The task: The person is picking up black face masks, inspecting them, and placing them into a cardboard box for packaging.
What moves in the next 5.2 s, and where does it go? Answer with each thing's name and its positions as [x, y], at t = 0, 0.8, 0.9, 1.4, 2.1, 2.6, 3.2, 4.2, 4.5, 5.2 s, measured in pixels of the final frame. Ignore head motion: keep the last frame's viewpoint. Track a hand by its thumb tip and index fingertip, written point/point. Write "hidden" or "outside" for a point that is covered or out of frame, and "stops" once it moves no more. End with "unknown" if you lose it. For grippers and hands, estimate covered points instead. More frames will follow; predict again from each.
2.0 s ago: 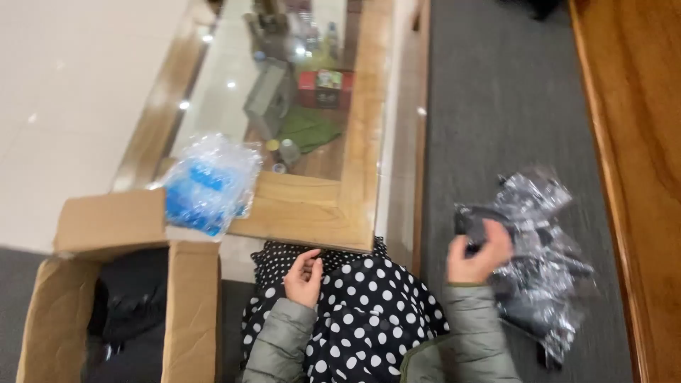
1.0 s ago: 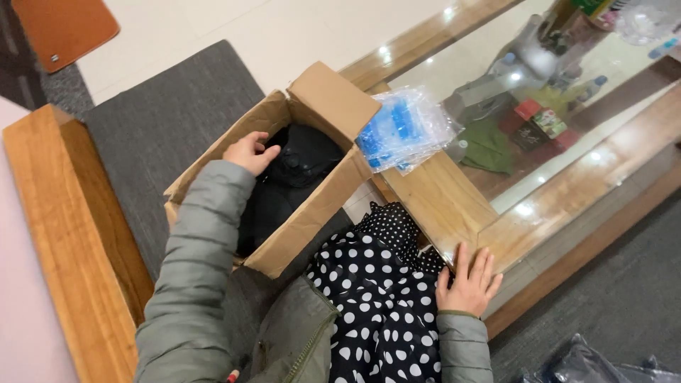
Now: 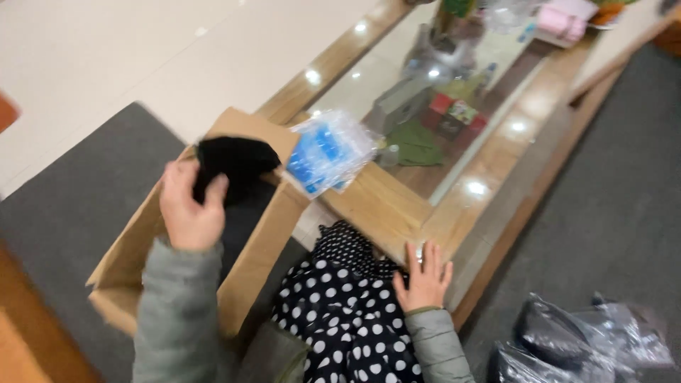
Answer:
stack of black face masks: [234, 164] [412, 239] [411, 240] [410, 240] [412, 235] [392, 243] [384, 240] [385, 241] [385, 241] [363, 240]
left hand: [220, 178]/[206, 171] [405, 243]/[415, 221] [407, 249]/[420, 223] [398, 253]/[424, 225] [413, 252]/[415, 212] [404, 259]/[395, 237] [399, 258]/[381, 238] [399, 254]/[382, 237] [398, 254]/[380, 235] [381, 253]/[364, 233]
right hand: [395, 274]/[410, 243] [418, 249]/[432, 231] [416, 252]/[430, 233] [423, 253]/[430, 237] [425, 250]/[434, 237] [415, 253]/[428, 235] [412, 257]/[430, 236] [417, 257]/[423, 248] [417, 257]/[418, 250] [442, 254]/[445, 256]

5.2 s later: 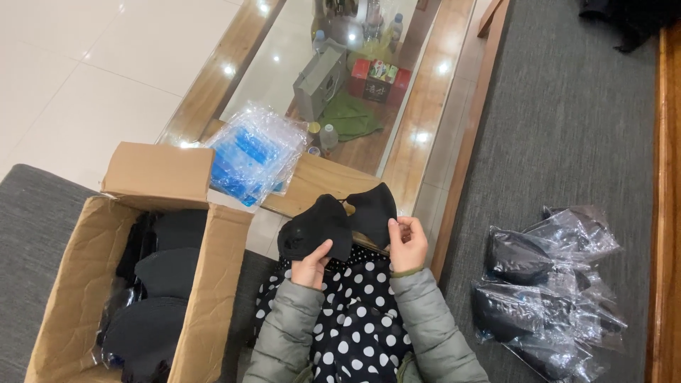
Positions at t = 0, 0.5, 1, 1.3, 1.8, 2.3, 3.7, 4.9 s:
black face mask: hidden hidden hidden hidden hidden hidden [342, 218] [382, 204]
left hand: [334, 241]/[314, 224] [339, 254]/[319, 233] [334, 246]/[315, 225] [334, 237]/[317, 218] [334, 237]/[318, 221] [342, 244]/[323, 223] [340, 246]/[325, 227] [328, 242]/[317, 225]
right hand: [393, 221]/[397, 222] [403, 216]/[407, 217] [399, 216]/[413, 208] [389, 219]/[397, 211] [390, 220]/[397, 211] [351, 220]/[351, 204] [350, 237]/[348, 231] [396, 218]/[407, 205]

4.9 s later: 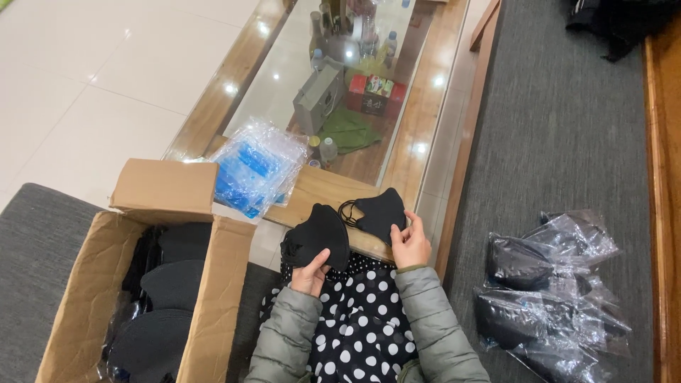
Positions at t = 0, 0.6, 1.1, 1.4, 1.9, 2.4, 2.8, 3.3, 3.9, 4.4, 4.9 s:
stack of black face masks: [317, 238] [317, 237] [318, 238] [319, 240] [325, 242] [321, 252] [317, 245] [313, 244] [316, 241] stops
black face mask: hidden hidden hidden hidden hidden hidden hidden [340, 230] [379, 213] stops
left hand: [329, 253]/[318, 236] [327, 250]/[317, 235] [327, 248]/[318, 234] [329, 248]/[319, 233] [338, 254]/[324, 237] [349, 259]/[333, 238] [335, 252]/[323, 236] [337, 256]/[323, 238] [329, 253]/[315, 234] stops
right hand: [396, 228]/[406, 215] [392, 225]/[394, 217] [392, 226]/[394, 216] [392, 226]/[395, 217] [385, 228]/[386, 214] [343, 238]/[338, 227] [339, 248]/[338, 244] [348, 247]/[346, 241] [398, 229]/[399, 226] [398, 230]/[406, 218] [394, 231]/[395, 219]

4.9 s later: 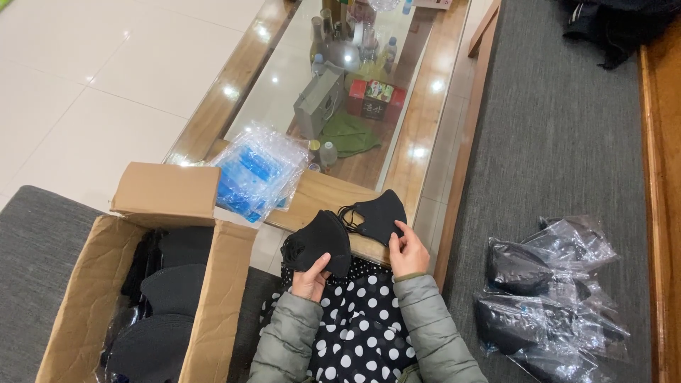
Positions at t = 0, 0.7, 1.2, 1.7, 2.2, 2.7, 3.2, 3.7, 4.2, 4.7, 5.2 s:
black face mask: hidden hidden hidden hidden hidden [339, 236] [371, 217] [380, 218] stops
left hand: [330, 256]/[317, 238] [330, 251]/[319, 238] [335, 255]/[322, 240] [351, 264]/[333, 242] [342, 260]/[329, 244] [335, 261]/[323, 243] [322, 256]/[311, 241] [323, 257]/[312, 242] stops
right hand: [394, 235]/[396, 223] [394, 235]/[396, 222] [388, 238]/[394, 221] [346, 245]/[347, 223] [341, 253]/[341, 248] [344, 257]/[344, 251] [390, 237]/[390, 234] [395, 238]/[406, 224] [394, 237]/[399, 224] stops

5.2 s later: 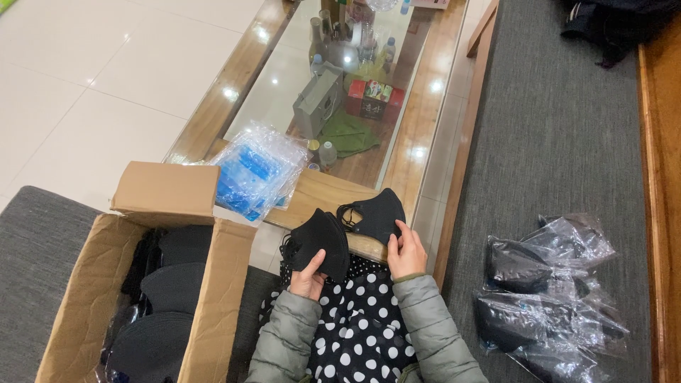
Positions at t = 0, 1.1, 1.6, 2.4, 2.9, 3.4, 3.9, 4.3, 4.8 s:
stack of black face masks: [318, 245] [334, 258] [329, 256] [300, 248] [309, 246] [323, 241] [328, 242] [338, 252] [341, 254]
black face mask: hidden hidden hidden [359, 214] [380, 210] [380, 208] [381, 209] [387, 196] [387, 196]
left hand: [323, 251]/[316, 240] [347, 263]/[336, 249] [343, 261]/[335, 245] [311, 255]/[304, 245] [320, 254]/[311, 241] [329, 252]/[323, 234] [333, 248]/[329, 236] [346, 257]/[338, 239] [352, 262]/[347, 246]
right hand: [393, 237]/[396, 223] [355, 241]/[361, 219] [352, 239]/[354, 228] [374, 239]/[376, 238] [391, 235]/[400, 230] [390, 233]/[400, 219] [391, 231]/[402, 215] [371, 227]/[371, 212] [365, 229]/[365, 226]

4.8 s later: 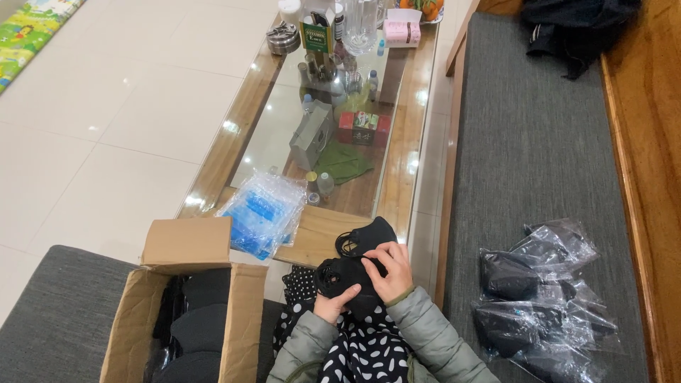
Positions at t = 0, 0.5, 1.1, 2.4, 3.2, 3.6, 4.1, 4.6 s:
stack of black face masks: [347, 282] [328, 271] [307, 268] [324, 267] [329, 268] [342, 273] [346, 279] [346, 282]
black face mask: hidden [350, 261] [357, 245] [375, 242] [376, 242] [375, 236] stops
left hand: [358, 287]/[352, 272] [341, 274]/[335, 261] [322, 273]/[302, 267] [338, 274]/[318, 264] [340, 270]/[324, 264] [346, 281]/[339, 266] [354, 287]/[350, 272] [354, 287]/[350, 274]
right hand: [365, 259]/[365, 256] [351, 276]/[353, 268] [372, 256]/[376, 257] [387, 252]/[391, 241] [387, 254]/[392, 242] [378, 249]/[374, 245] [366, 259]/[368, 251] [363, 260]/[367, 265]

